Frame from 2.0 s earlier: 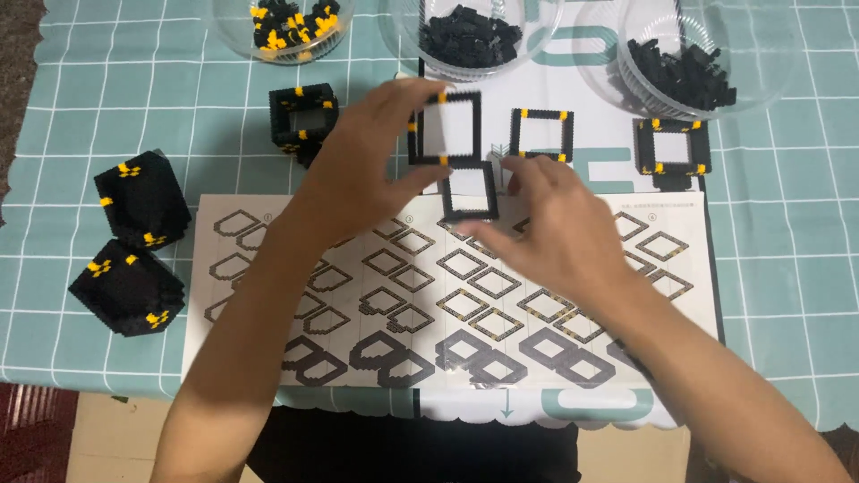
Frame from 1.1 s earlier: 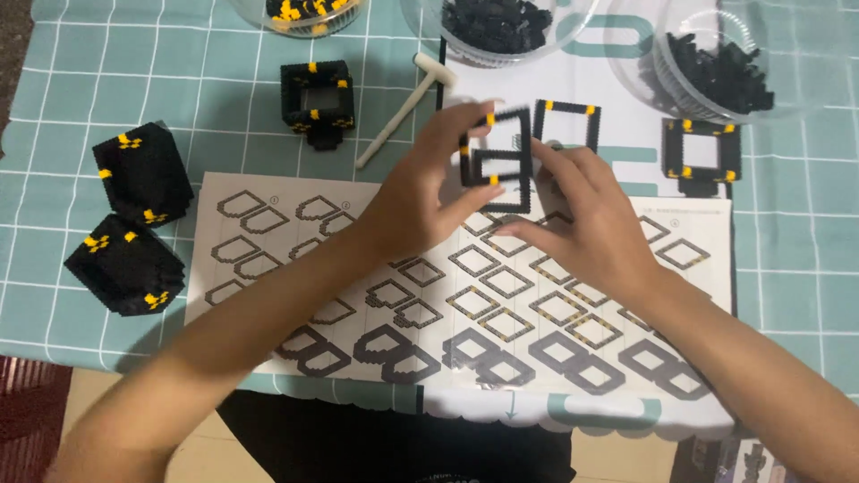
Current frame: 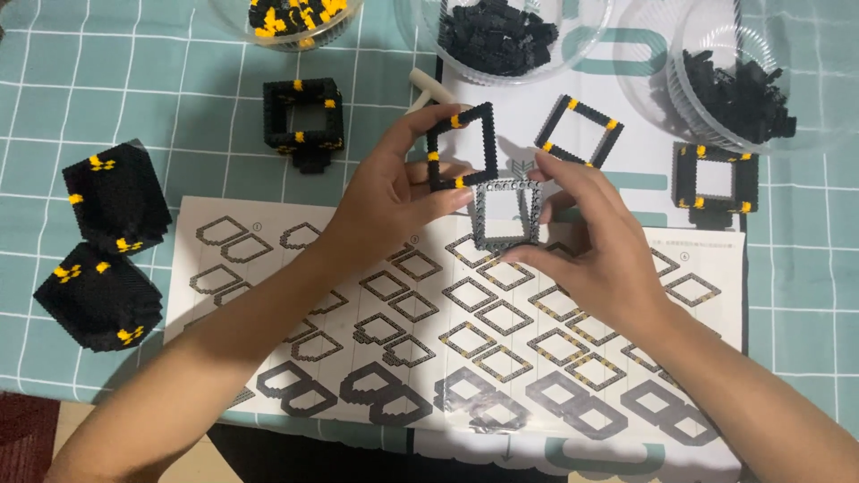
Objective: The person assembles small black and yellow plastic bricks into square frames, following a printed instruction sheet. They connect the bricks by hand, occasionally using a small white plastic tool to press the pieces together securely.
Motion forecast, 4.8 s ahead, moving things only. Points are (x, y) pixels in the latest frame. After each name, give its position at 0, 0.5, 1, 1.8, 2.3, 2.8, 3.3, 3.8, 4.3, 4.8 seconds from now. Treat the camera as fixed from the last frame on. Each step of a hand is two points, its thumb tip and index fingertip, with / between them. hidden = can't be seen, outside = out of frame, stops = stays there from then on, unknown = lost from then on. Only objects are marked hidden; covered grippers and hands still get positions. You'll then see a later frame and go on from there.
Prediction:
black square brick frame with three yellow marks: (462, 148) (472, 160) (473, 163) (479, 175) (478, 172) (478, 173) (474, 167) stops
plain black square brick frame: (506, 213) (509, 219) (502, 228) (501, 236) (502, 237) (502, 236) (504, 236) (505, 234) stops
left hand: (466, 198)/(458, 114) (474, 208)/(468, 122) (474, 212)/(472, 126) (482, 221)/(479, 135) (482, 219)/(479, 135) (482, 218)/(477, 136) (477, 213)/(472, 128) stops
right hand: (506, 261)/(538, 156) (511, 263)/(546, 155) (521, 263)/(542, 164) (534, 211)/(526, 225) (534, 210)/(524, 228) (534, 209)/(524, 228) (534, 209)/(527, 232) (550, 198)/(541, 249) (555, 198)/(538, 229) (552, 206)/(532, 222)

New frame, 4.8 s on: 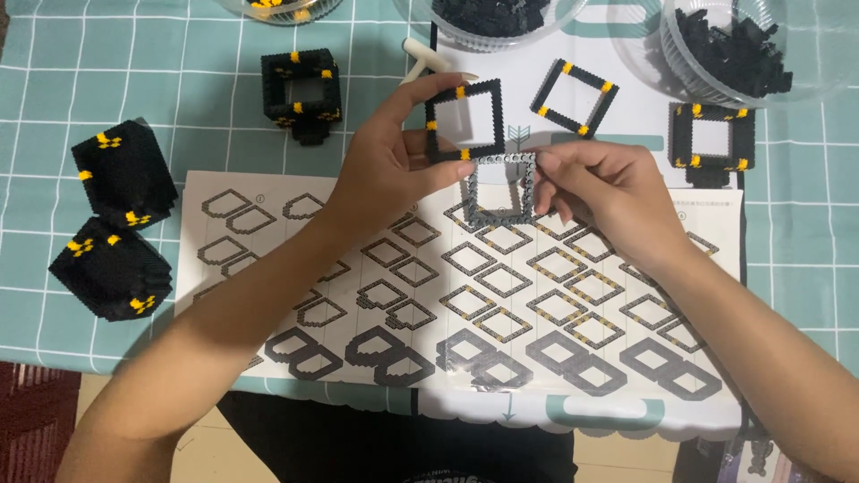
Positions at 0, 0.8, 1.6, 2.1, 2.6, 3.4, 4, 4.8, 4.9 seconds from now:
black square brick frame with three yellow marks: (464, 121) (451, 116) (487, 152) (503, 177) (506, 181) (502, 172) stops
plain black square brick frame: (502, 189) (516, 155) (515, 171) (509, 176) (508, 183) (505, 175) stops
left hand: (470, 170)/(460, 85) (464, 161)/(439, 91) (488, 198)/(469, 108) (502, 218)/(496, 136) (502, 220)/(498, 141) (494, 209)/(497, 131) stops
right hand: (544, 162)/(526, 179) (535, 203)/(529, 114) (551, 166)/(521, 168) (546, 175)/(508, 164) (548, 173)/(507, 160) stops

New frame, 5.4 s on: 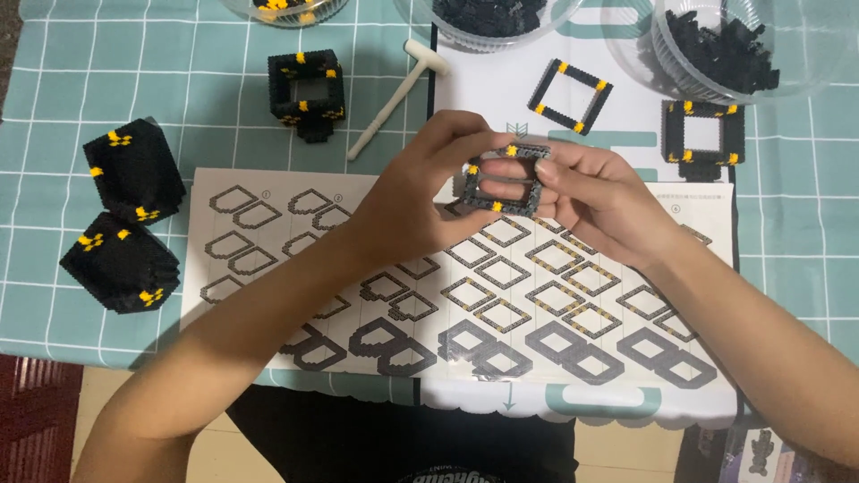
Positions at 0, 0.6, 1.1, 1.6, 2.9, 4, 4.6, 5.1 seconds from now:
black square brick frame with three yellow marks: (505, 178) (505, 183) (504, 184) (505, 185) (491, 163) (510, 132) stops
small white plastic hammer: (395, 98) (395, 98) (395, 98) (395, 98) (395, 98) (445, 156) (457, 156) (469, 161)
left hand: (499, 207)/(507, 140) (496, 213)/(508, 148) (498, 212)/(501, 150) (499, 217)/(499, 153) (464, 128)/(473, 128) (411, 188)/(434, 154) (420, 191)/(454, 151) (428, 191)/(461, 151)
right hand: (540, 170)/(498, 143) (526, 194)/(496, 147) (519, 201)/(491, 149) (522, 195)/(489, 156) (502, 202)/(503, 144) (514, 167)/(516, 149) (518, 166)/(516, 148) (526, 172)/(516, 147)

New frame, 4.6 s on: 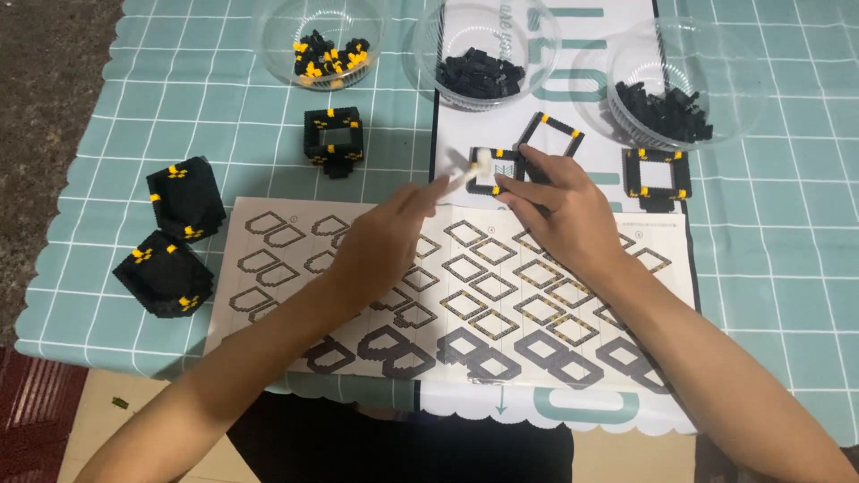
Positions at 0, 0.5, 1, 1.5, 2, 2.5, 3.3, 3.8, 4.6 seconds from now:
small white plastic hammer: (454, 184) (463, 188) (480, 192) (471, 187) (467, 183) (471, 196) (468, 192) (462, 161) (457, 188)
left hand: (424, 215)/(451, 183) (430, 215)/(457, 183) (446, 212)/(476, 178) (441, 212)/(469, 179) (433, 215)/(464, 181) (434, 224)/(465, 191) (432, 216)/(462, 186) (426, 197)/(453, 165) (422, 209)/(452, 178)
right hand: (503, 195)/(501, 181) (510, 200)/(501, 181) (523, 198)/(516, 154) (514, 197)/(519, 156) (519, 193)/(522, 171) (522, 191)/(522, 172) (522, 194)/(522, 168) (511, 201)/(501, 164) (519, 191)/(518, 177)

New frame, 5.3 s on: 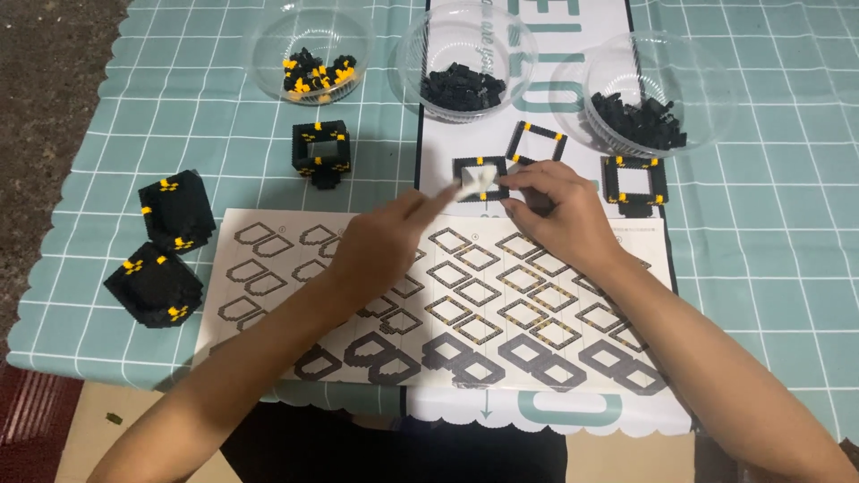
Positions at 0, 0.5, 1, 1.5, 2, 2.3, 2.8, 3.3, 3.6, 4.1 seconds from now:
black square brick frame with three yellow marks: (481, 178) (482, 181) (476, 174) (505, 186) (483, 195) (486, 197) (483, 207) (499, 172) (483, 175) (486, 171)
small white plastic hammer: (459, 193) (470, 192) (487, 199) (411, 162) (406, 178) (406, 178) (406, 178) (409, 173) (444, 171) (458, 186)
left hand: (420, 214)/(453, 183) (434, 215)/(467, 187) (449, 216)/(481, 193) (399, 178)/(407, 153) (468, 214)/(489, 179) (463, 213)/(482, 192) (460, 212)/(467, 190) (396, 182)/(400, 159) (423, 189)/(441, 166) (417, 209)/(444, 178)
right hand: (506, 204)/(502, 184) (513, 209)/(508, 182) (513, 209)/(511, 172) (495, 209)/(492, 177) (497, 205)/(490, 174) (491, 235)/(476, 185) (497, 230)/(490, 178) (516, 196)/(505, 176) (492, 211)/(488, 179) (499, 209)/(492, 178)

